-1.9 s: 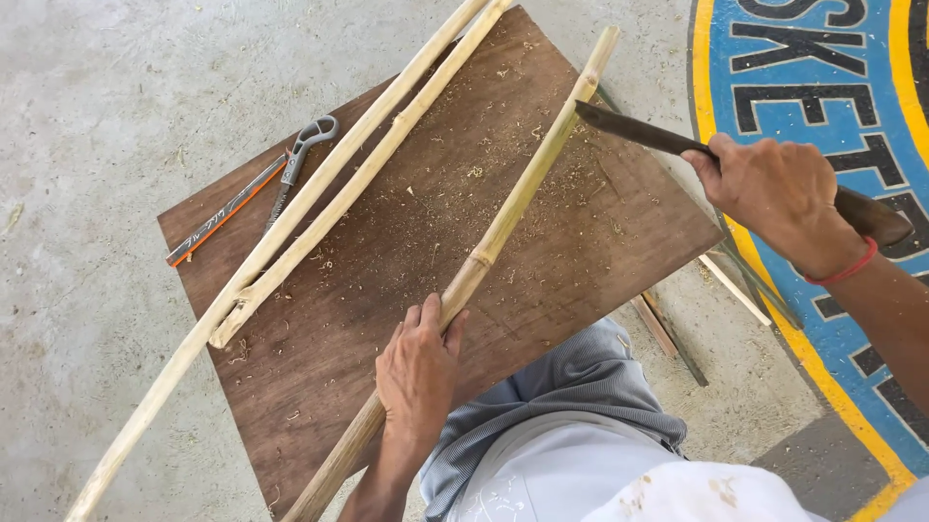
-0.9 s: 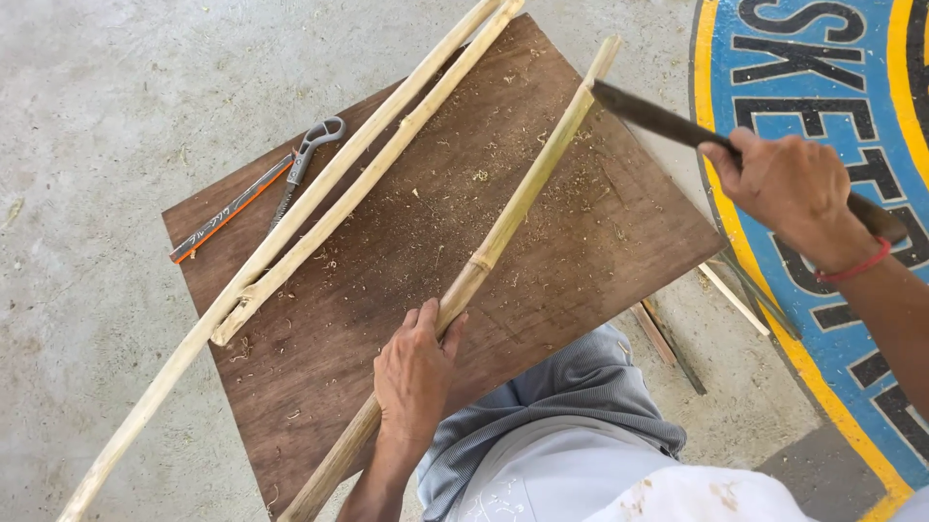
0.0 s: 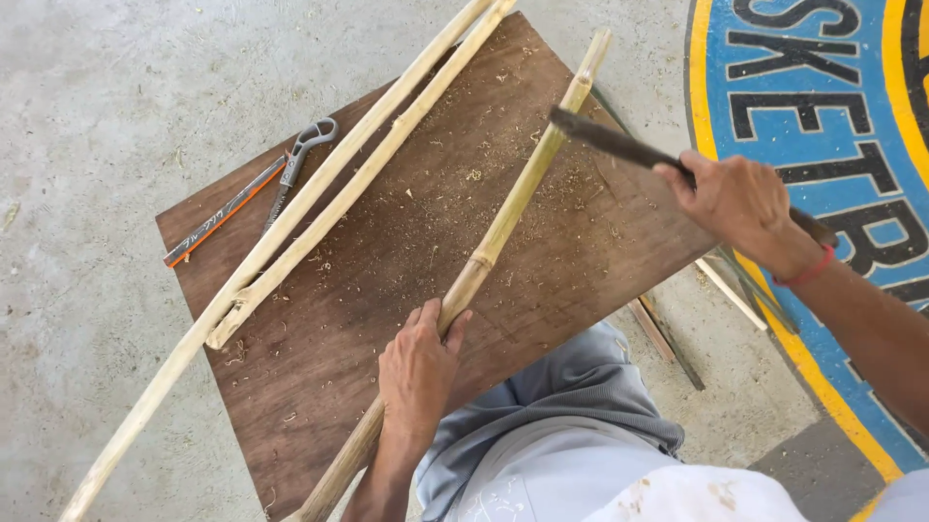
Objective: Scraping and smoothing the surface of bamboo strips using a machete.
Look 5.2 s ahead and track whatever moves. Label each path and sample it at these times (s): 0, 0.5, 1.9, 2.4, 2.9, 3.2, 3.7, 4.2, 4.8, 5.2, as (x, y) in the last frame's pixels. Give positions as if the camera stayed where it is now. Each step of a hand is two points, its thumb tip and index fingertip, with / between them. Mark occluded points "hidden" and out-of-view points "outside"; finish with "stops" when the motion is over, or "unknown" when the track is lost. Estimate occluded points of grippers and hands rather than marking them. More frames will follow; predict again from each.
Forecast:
dark-bladed machete: (668, 164) (653, 173) (664, 170) (659, 181) (666, 163) (660, 131) (648, 113) (632, 117) (586, 186) (603, 144)
greenish bamboo pole: (469, 280) (469, 281) (468, 289) (467, 286) (467, 283) (454, 270) (443, 232) (441, 211) (447, 215) (448, 208)
left hand: (466, 314)/(438, 317) (466, 313)/(440, 319) (463, 316)/(436, 321) (463, 318)/(436, 321) (460, 320)/(433, 325) (447, 296)/(423, 308) (440, 256)/(413, 270) (439, 237)/(413, 253) (445, 240)/(417, 258) (446, 228)/(419, 250)
right hand: (657, 177)/(686, 186) (651, 174)/(680, 186) (653, 179)/(684, 186) (655, 189)/(685, 193) (657, 171)/(683, 176) (646, 134)/(674, 147) (628, 130)/(653, 140) (611, 134)/(635, 139) (591, 176)/(620, 183) (591, 150)/(616, 161)

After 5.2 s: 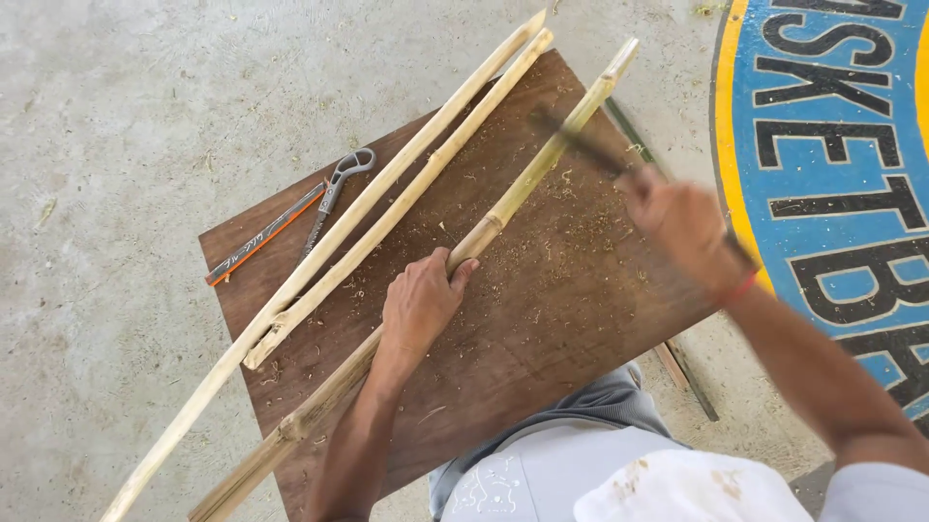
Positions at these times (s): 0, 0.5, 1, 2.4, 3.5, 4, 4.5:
dark-bladed machete: (631, 180) (685, 137) (700, 137) (646, 181) (602, 190) (626, 167) (672, 122)
greenish bamboo pole: (478, 239) (477, 242) (477, 238) (474, 239) (462, 282) (457, 305) (455, 310)
left hand: (475, 260)/(447, 279) (472, 266)/(442, 275) (472, 268)/(445, 271) (473, 264)/(445, 278) (458, 311)/(428, 324) (452, 336)/(428, 350) (447, 345)/(426, 354)
right hand: (620, 185)/(644, 196) (672, 136)/(697, 151) (685, 139)/(712, 152) (642, 180)/(668, 189) (609, 200)/(624, 191) (631, 164)/(657, 180) (662, 124)/(682, 142)

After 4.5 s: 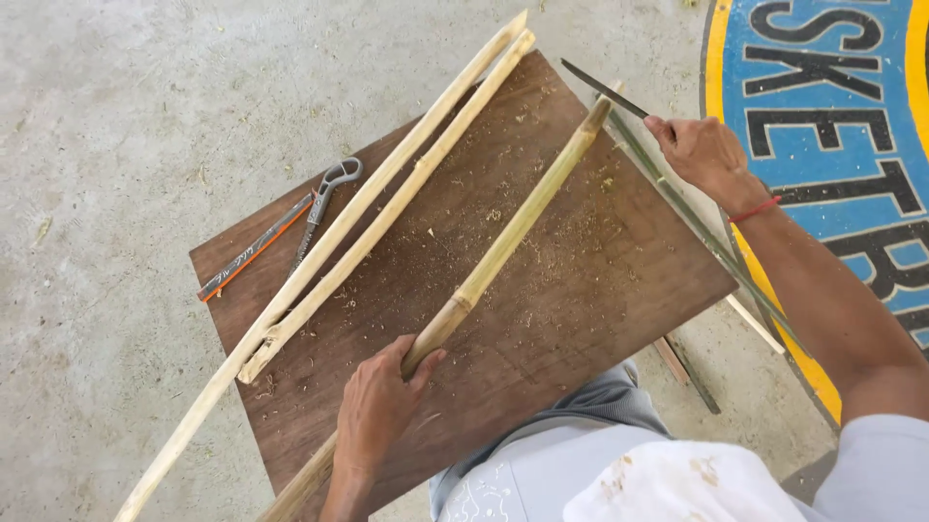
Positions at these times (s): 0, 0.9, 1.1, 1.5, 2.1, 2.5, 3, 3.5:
dark-bladed machete: (653, 122) (640, 123) (627, 134) (637, 150) (632, 161) (645, 136) (654, 134) (624, 127)
greenish bamboo pole: (447, 319) (449, 308) (447, 313) (454, 318) (449, 322) (446, 312) (441, 311) (436, 302)
left hand: (441, 355)/(421, 365) (444, 343)/(424, 350) (444, 343)/(423, 351) (446, 341)/(426, 346) (442, 348)/(419, 343) (439, 349)/(414, 348) (429, 355)/(405, 334) (430, 356)/(406, 335)
right hand: (643, 125)/(664, 141) (620, 135)/(629, 146) (625, 135)/(631, 146) (626, 144)/(632, 160) (621, 147)/(627, 159) (620, 144)/(626, 156) (624, 147)/(632, 160) (613, 150)/(618, 161)

